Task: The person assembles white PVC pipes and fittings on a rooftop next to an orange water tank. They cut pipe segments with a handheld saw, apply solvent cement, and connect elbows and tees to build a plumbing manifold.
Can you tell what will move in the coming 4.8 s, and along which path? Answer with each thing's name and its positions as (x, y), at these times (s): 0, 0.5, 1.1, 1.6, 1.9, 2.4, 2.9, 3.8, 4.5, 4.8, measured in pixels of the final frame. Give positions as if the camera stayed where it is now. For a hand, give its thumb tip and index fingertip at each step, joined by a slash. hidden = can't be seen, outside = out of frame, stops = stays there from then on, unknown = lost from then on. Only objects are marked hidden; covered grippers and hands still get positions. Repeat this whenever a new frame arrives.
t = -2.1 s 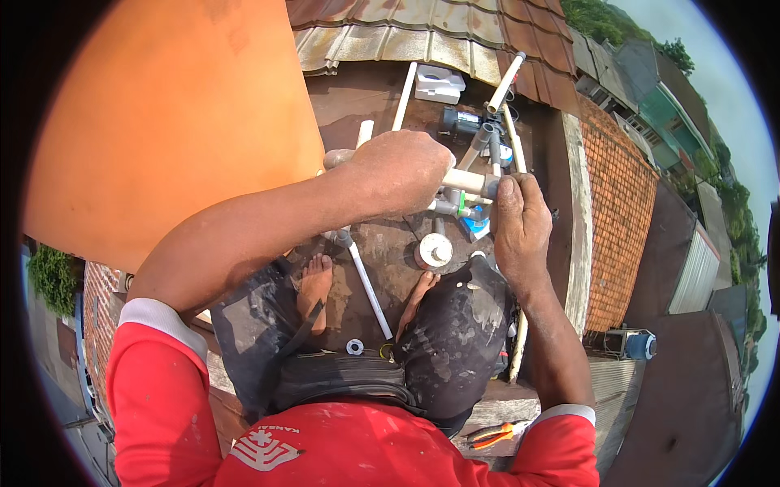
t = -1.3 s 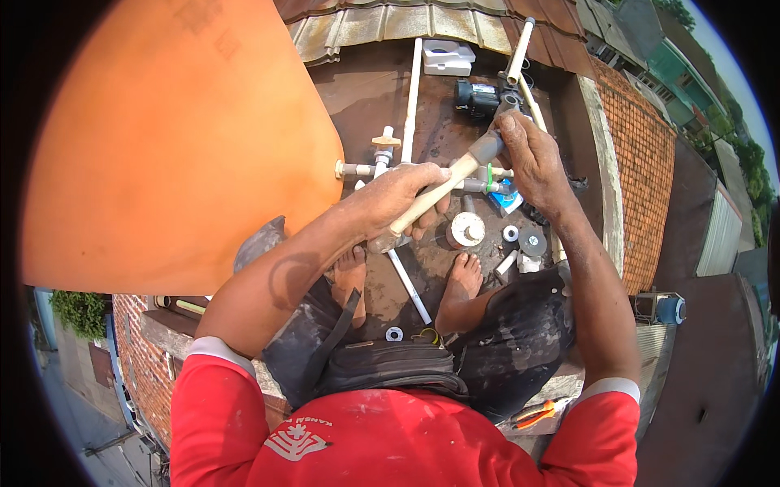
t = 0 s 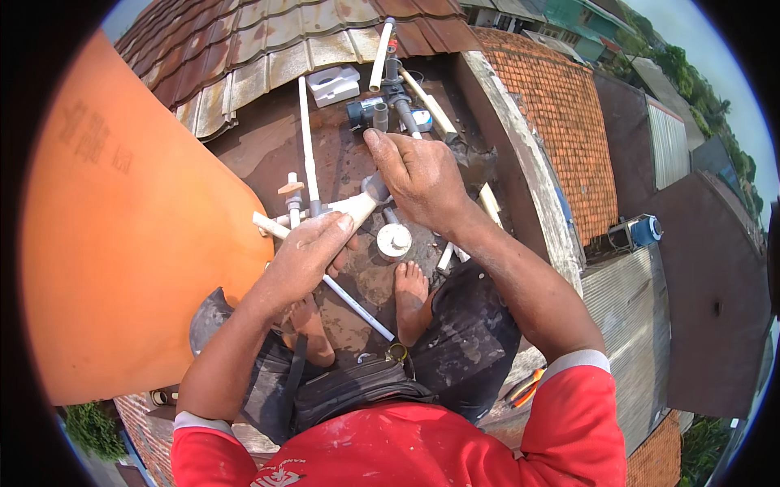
white PVC pipe with grey elbow fittings: (363, 202) (337, 235) (375, 278) (290, 285) (317, 255) (344, 265) (356, 261) (385, 232) (428, 254) (424, 257)
bent PVC pipe offcut with old elbows: hidden hidden hidden hidden hidden hidden hidden (436, 183) (472, 216) (469, 219)
angle grinder: (460, 237) (460, 237) (460, 237) (460, 237) hidden hidden hidden (477, 266) (502, 270) (491, 278)
left hand: (345, 221)/(350, 247) (296, 231)/(286, 218) (338, 280)/(327, 267) (331, 341)/(321, 333) (299, 329)/(308, 312) (300, 282)/(294, 262) (323, 260)/(331, 265) (369, 223)/(372, 229) (412, 246)/(413, 251) (408, 249)/(410, 255)
right hand: (368, 141)/(382, 171) (368, 257)/(386, 245) (399, 267)/(406, 231) (272, 232)/(285, 203) (339, 250)/(315, 242) (408, 214)/(396, 204) (417, 230)/(415, 220) (477, 276)/(476, 278) (488, 303)/(495, 285) (483, 308)/(492, 292)

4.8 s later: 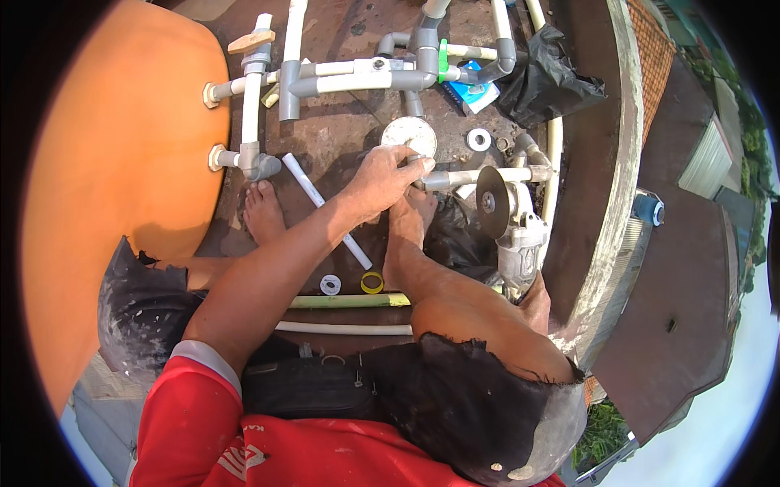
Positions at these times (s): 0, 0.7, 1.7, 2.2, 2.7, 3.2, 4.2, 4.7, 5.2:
white PVC pipe with grey elbow fittings: (445, 180) (442, 177) (444, 184) (446, 181) (449, 190) (447, 181) (416, 156) (385, 139) (367, 127)
bent PVC pipe offcut with old elbows: (531, 158) (531, 154) (533, 158) (534, 156) (539, 166) (538, 159) (463, 123) stops
angle grinder: (520, 241) (516, 233) (515, 234) (515, 230) (515, 229) (513, 228) (521, 202) (497, 203) (491, 214)
left hand: (426, 164)/(425, 167) (428, 160)/(427, 163) (434, 166)/(432, 166) (434, 164)/(433, 164) (441, 170)/(436, 167) (438, 168)/(435, 164) (398, 137)/(408, 143) (362, 121)/(376, 131) (341, 109)/(357, 118)
right hand: (498, 294)/(517, 270) (493, 286)/(515, 265) (496, 288)/(519, 271) (494, 283)/(517, 267) (493, 283)/(513, 267) (491, 282)/(512, 265) (504, 226)/(495, 223) (480, 225)/(476, 225) (478, 239)/(484, 235)

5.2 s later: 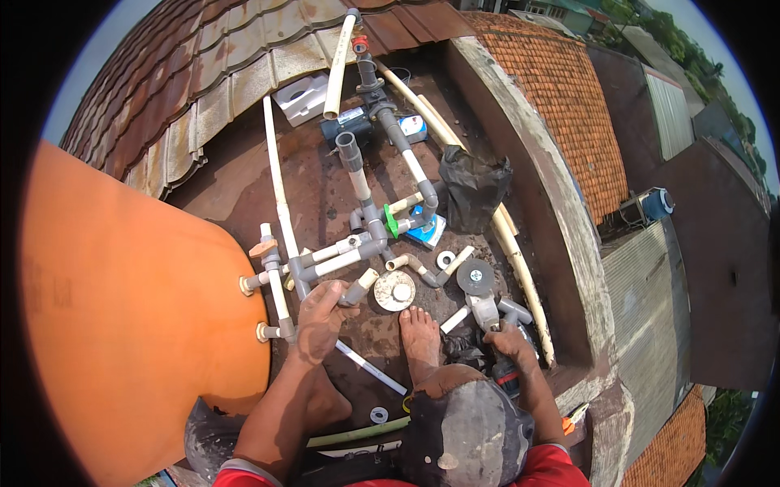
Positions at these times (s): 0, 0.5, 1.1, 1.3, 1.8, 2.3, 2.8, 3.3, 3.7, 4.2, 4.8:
white PVC pipe with grey elbow fittings: (356, 291) (352, 304) (363, 309) (364, 304) (356, 310) (364, 312) (361, 308) (363, 313) (365, 308) (361, 308) (355, 306)
angle grinder: (485, 313) (470, 291) stops
white can cap with applicator brush: (401, 292) (401, 292) (401, 292) (400, 291) (394, 294) (383, 310) (374, 311) (405, 289) (390, 283) (391, 283) (397, 282)
left hand: (335, 285)/(348, 287) (339, 304)/(339, 295) (355, 311)/(353, 303) (356, 307)/(353, 302) (350, 311)/(346, 306) (353, 312)/(355, 310) (349, 307)/(353, 305) (350, 312)/(356, 312) (353, 309)/(357, 307) (356, 314)/(350, 302) (348, 313)/(345, 299)
right hand: (487, 337)/(493, 332) (436, 266)/(443, 251) (433, 245)/(441, 243) (408, 289)/(423, 281) (401, 302)/(405, 292) (396, 319)/(392, 310) (391, 318)/(381, 312) (414, 289)/(418, 277) (403, 284)/(407, 269) (401, 280)/(406, 268) (406, 275)/(406, 271)

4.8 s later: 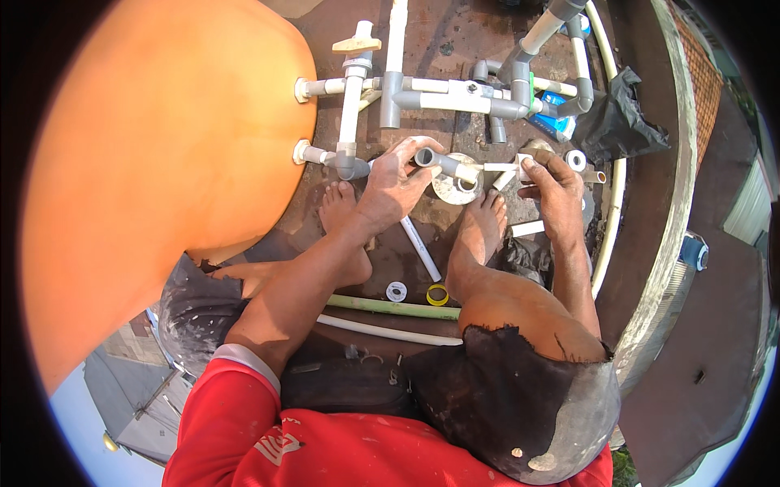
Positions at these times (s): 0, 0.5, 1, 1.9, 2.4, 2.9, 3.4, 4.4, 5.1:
white PVC pipe with grey elbow fittings: (446, 164) (453, 173) (431, 163) (446, 160) (440, 168) (426, 142) (424, 136) (401, 131) (389, 136)
white can cap with applicator brush: (523, 167) (524, 167) (511, 187) (473, 174) (709, 93) hidden outside hidden hidden
left hand: (433, 169)/(438, 151) (433, 170)/(444, 170) (414, 161)/(421, 159) (431, 156)/(431, 153) (419, 166)/(421, 161) (390, 142)/(396, 129) (389, 126)/(399, 124) (380, 136)/(379, 105) (378, 134)/(371, 87)
right hand: (526, 163)/(523, 156) (531, 165)/(526, 157) (513, 188)/(520, 170) (472, 190)/(475, 168) (695, 96)/(686, 83) outside (629, 1)/outside unknown

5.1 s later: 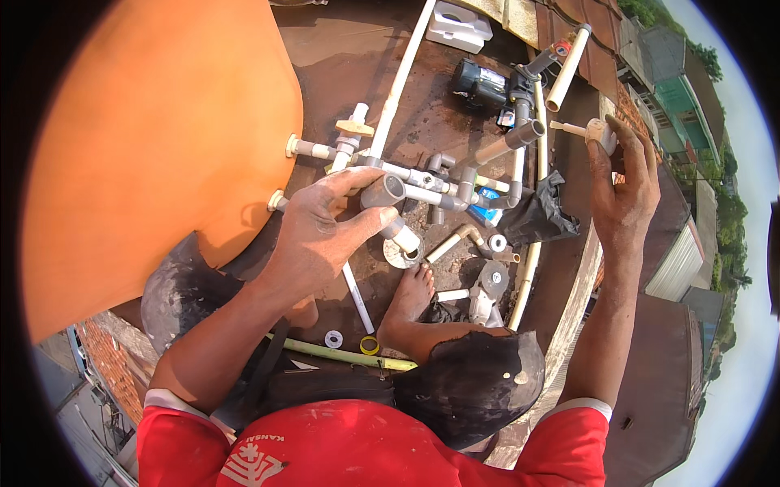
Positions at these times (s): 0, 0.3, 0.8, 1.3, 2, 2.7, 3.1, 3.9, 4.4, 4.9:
white PVC pipe with grey elbow fittings: (390, 213) (371, 212) (371, 231) (371, 237) (379, 231) (379, 249) (379, 247) (361, 229) (344, 224) (354, 237)
solvent cement can: (402, 250) (402, 250) (402, 250) (402, 250) (402, 250) (402, 250) (402, 250) (402, 250) (413, 247) (423, 239)
white can cap with applicator brush: (598, 135) (459, 245) (419, 244) (431, 245) (440, 250) (456, 239) (454, 244) (427, 248) (426, 258) (442, 245)
left hand: (387, 211)/(384, 177) (373, 213)/(369, 192) (373, 233)/(375, 209) (374, 239)/(380, 218) (378, 243)/(384, 216) (387, 245)/(383, 232) (385, 244)/(384, 228) (365, 225)/(368, 209) (345, 229)/(346, 211) (360, 236)/(358, 224)
right hand: (590, 144)/(602, 123) (460, 253)/(467, 232) (419, 257)/(416, 243) (428, 254)/(437, 239) (438, 255)/(447, 240) (453, 257)/(470, 224) (455, 256)/(470, 223) (425, 258)/(429, 239) (424, 270)/(425, 250) (442, 252)/(452, 234)

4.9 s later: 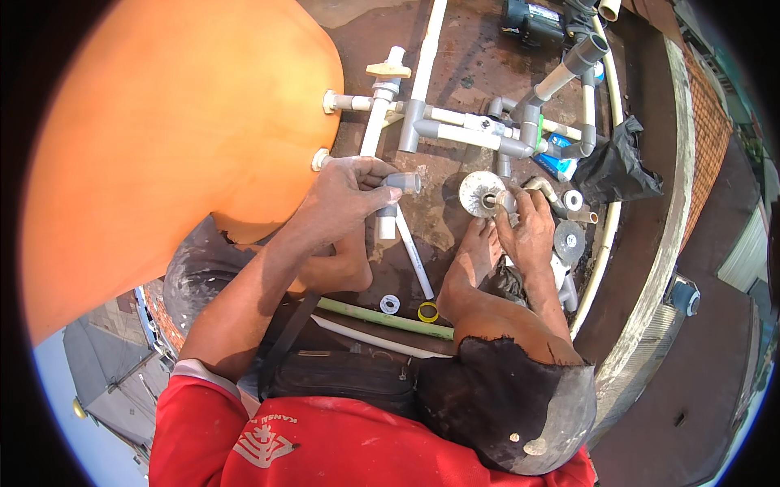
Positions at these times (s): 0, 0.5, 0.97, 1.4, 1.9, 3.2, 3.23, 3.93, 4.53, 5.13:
white PVC pipe with grey elbow fittings: (392, 195) (416, 202) (414, 206) (404, 196) (402, 194) (405, 109) (404, 109) (384, 119) (388, 117) (360, 126)
white can cap with applicator brush: (505, 202) (527, 189) (494, 198) (508, 203) (492, 199) (669, 36) (669, 32) (643, 66) outside (688, 59)
left hand: (399, 194)/(399, 180) (418, 199)/(425, 183) (419, 202)/(422, 190) (404, 192)/(410, 178) (406, 188)/(408, 171) (400, 90)/(416, 82) (399, 91)/(414, 82) (375, 97)/(395, 92) (374, 98)/(402, 88) (338, 107)/(367, 89)
right hand: (505, 211)/(516, 190) (525, 207)/(536, 171) (506, 223)/(506, 176) (507, 215)/(516, 192) (491, 207)/(499, 199) (671, 42)/(678, 39) (672, 38)/(680, 34) (665, 71)/(651, 65) outside (685, 43)/(680, 44)

